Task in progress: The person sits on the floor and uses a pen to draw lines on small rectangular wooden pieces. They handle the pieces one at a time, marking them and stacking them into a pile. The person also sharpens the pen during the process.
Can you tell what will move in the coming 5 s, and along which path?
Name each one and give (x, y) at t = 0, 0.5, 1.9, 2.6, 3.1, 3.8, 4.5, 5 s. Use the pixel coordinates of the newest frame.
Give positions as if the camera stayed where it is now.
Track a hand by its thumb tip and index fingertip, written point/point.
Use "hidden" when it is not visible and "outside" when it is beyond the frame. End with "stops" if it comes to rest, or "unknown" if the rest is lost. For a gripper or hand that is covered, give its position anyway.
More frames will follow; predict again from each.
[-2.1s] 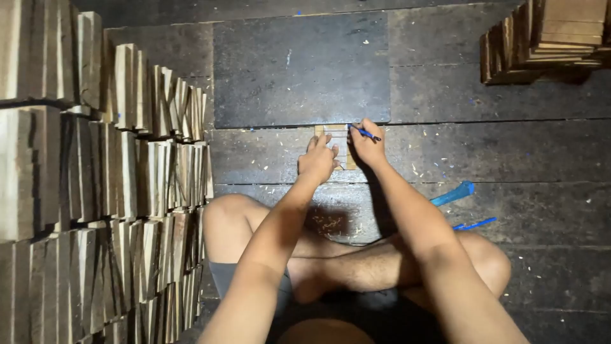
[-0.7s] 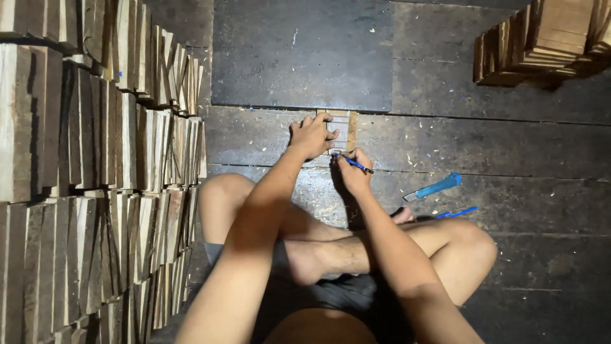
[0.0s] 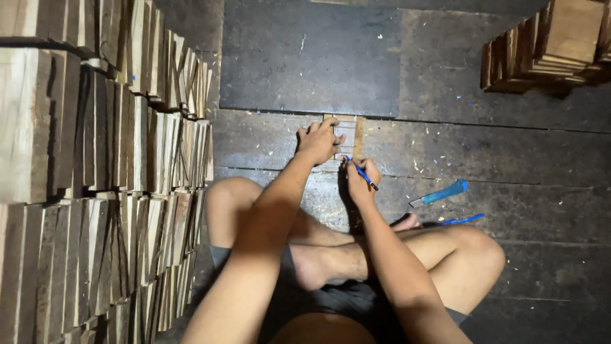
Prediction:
blue pen with black end: (362, 173) (355, 174) (358, 169) (362, 174) (378, 132) (333, 132) (330, 123) (334, 94)
left hand: (340, 150)/(343, 143) (340, 151)/(343, 143) (339, 151)/(343, 144) (337, 149)/(341, 143) (359, 177)/(352, 159) (368, 170)/(366, 163) (369, 174)/(366, 164) (360, 169)/(351, 143)
right hand: (353, 163)/(357, 169) (344, 163)/(350, 168) (349, 160)/(355, 167) (354, 167)/(360, 173) (361, 133)/(366, 133) (329, 148)/(330, 144) (324, 140)/(329, 138) (328, 106)/(330, 104)

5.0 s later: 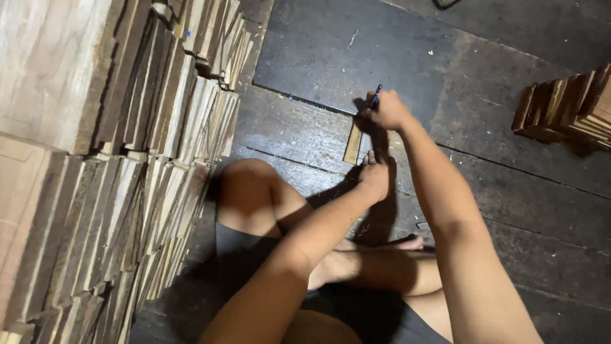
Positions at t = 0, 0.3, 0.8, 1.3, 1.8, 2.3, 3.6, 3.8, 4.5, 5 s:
blue pen with black end: (374, 99) (363, 141) (398, 112) (394, 121) (398, 120) (400, 117) (434, 139) (448, 161) (371, 138) (368, 130)
flat grey lined template: (368, 144) (370, 145) (373, 145) (370, 143) (370, 144) (370, 143) (371, 145) (373, 143) (315, 127) (320, 128)
small rectangular wooden piece: (366, 143) (367, 146) (369, 145) (367, 144) (368, 144) (370, 144) (369, 145) (371, 142) (372, 141) (369, 127)
left hand: (382, 181)/(379, 153) (386, 186)/(382, 178) (382, 184)/(391, 165) (384, 170)/(387, 165) (383, 170)/(385, 159) (380, 174)/(387, 156) (383, 172)/(383, 164) (381, 179)/(380, 170) (327, 139)/(308, 121) (326, 144)/(308, 120)
right hand: (365, 111)/(367, 108) (353, 154)/(358, 152) (381, 118)/(387, 118) (374, 120)/(381, 123) (381, 123)/(387, 124) (390, 122)/(392, 122) (417, 133)/(421, 133) (437, 159)/(435, 156) (344, 157)/(380, 136) (343, 149)/(384, 125)

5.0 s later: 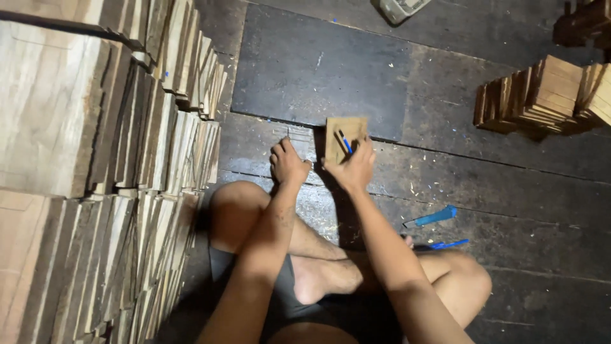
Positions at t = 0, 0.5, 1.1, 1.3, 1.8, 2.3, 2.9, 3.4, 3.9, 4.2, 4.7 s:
blue pen with black end: (346, 143) (322, 84) (561, 91) (572, 100) (371, 160) (380, 168) (378, 146) (379, 152) (374, 150) (409, 152) (394, 156)
flat grey lined template: (300, 147) (300, 148) (305, 146) (303, 147) (307, 149) (345, 161) (364, 159) stops
small rectangular wooden piece: (346, 140) (327, 81) stops
small rectangular wooden piece: (559, 86) (559, 86) (564, 81) (552, 89) (367, 157) stops
left hand: (308, 161)/(287, 141) (310, 164)/(295, 147) (313, 161)/(294, 142) (314, 161)/(294, 142) (318, 167)/(299, 149) (353, 179)/(341, 159) (350, 182)/(355, 151) (361, 179)/(358, 148) (364, 177)/(358, 149) (367, 179)/(363, 152) (366, 168)/(364, 153)
right hand: (325, 164)/(359, 137) (307, 105)/(334, 80) (533, 92)/(563, 99) (528, 94)/(576, 103) (342, 169)/(373, 173) (362, 170)/(371, 172) (367, 156)/(376, 148) (373, 154)/(373, 153) (368, 155)/(369, 153) (405, 148)/(397, 155) (387, 151)/(391, 152)

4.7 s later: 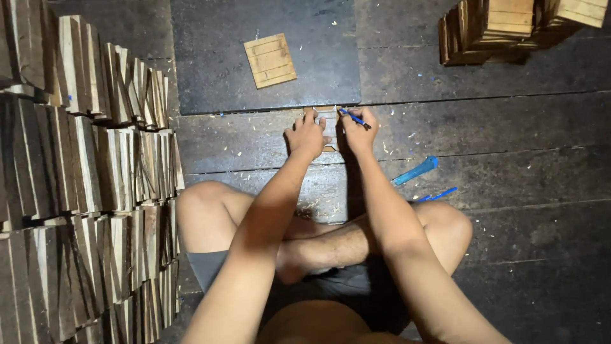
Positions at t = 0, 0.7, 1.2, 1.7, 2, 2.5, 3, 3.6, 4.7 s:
blue pen with black end: (354, 118) (357, 145) (353, 120) (351, 147) (368, 131) (317, 123) (315, 128) (311, 122) (345, 160)
left hand: (328, 138)/(325, 123) (326, 134)/(323, 122) (327, 138)/(323, 123) (328, 137)/(323, 120) (331, 138)/(327, 123) (349, 166)/(343, 156) (351, 169)/(343, 156) (351, 169)/(340, 150) (323, 134)/(307, 126)
right hand: (346, 115)/(350, 115) (348, 146)/(353, 143) (343, 116)/(350, 118) (341, 149)/(346, 149) (357, 130)/(362, 127) (310, 137)/(311, 131) (310, 140)/(316, 135) (310, 135)/(315, 132) (337, 155)/(343, 159)

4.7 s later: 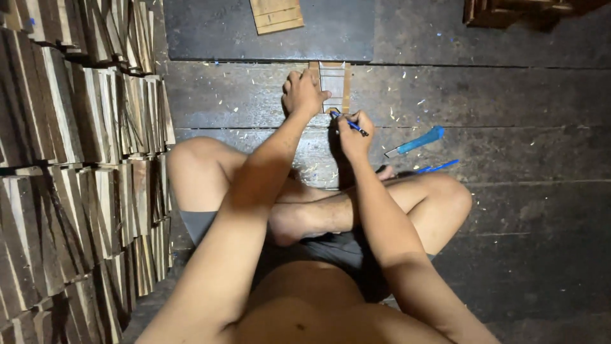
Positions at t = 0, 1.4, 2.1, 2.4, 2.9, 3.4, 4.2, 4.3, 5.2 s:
blue pen with black end: (351, 124) (348, 125) (363, 122) (357, 69) (351, 55) (358, 44) (348, 48) (349, 50) (350, 86)
left hand: (331, 93)/(314, 83) (331, 97)/(318, 92) (331, 97)/(317, 87) (330, 97)/(312, 80) (319, 87)/(308, 69) (329, 93)/(299, 65) (329, 92)/(299, 68) (329, 91)/(298, 66) (331, 99)/(313, 77)
right hand: (343, 118)/(349, 123) (342, 116)/(349, 126) (356, 114)/(359, 122) (345, 68)/(351, 69) (338, 58)/(350, 59) (352, 55)/(358, 54) (333, 55)/(345, 55) (333, 54)/(345, 56) (347, 90)/(350, 77)

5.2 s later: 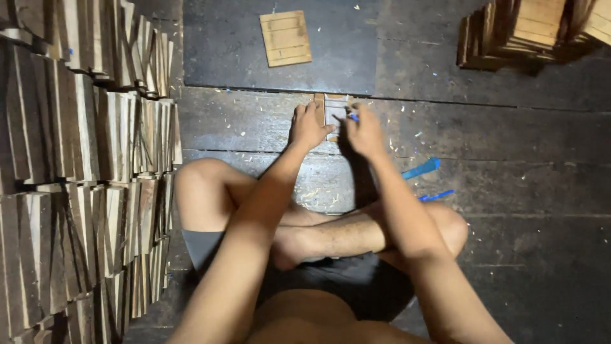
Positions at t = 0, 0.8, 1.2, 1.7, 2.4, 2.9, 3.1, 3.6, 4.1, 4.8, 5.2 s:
blue pen with black end: (352, 117) (363, 148) (365, 145) (363, 146) (543, 34) (564, 24) (569, 39) (343, 127) (371, 141) (335, 109) (336, 126)
flat grey lined template: (336, 117) (362, 152) (365, 147) (363, 150) (363, 148) (363, 148) (363, 148) (363, 148) (360, 146) (328, 115) (326, 115)
small rectangular wooden piece: (333, 118) (333, 116) (334, 116) (335, 102) (290, 23) (293, 28) stops
small rectangular wooden piece: (539, 17) (539, 17) (539, 17) (539, 17) (541, 19) (549, 3) (542, 17) (323, 122) (320, 117) stops
left hand: (334, 127)/(318, 106) (344, 124)/(321, 100) (344, 128)/(314, 93) (325, 90)/(318, 80) (289, 27)/outside (294, 107)/(282, 88) (285, 115)/(272, 95) (301, 135)/(296, 110) (321, 142)/(320, 115) stops
right hand: (350, 120)/(352, 108) (349, 166)/(374, 148) (349, 160)/(376, 147) (348, 164)/(373, 151) (514, 30)/(553, 27) (523, 25)/(578, 20) (523, 31)/(583, 29) (310, 145)/(345, 134) (349, 155)/(374, 145) (317, 121)/(337, 110) (325, 137)/(334, 121)

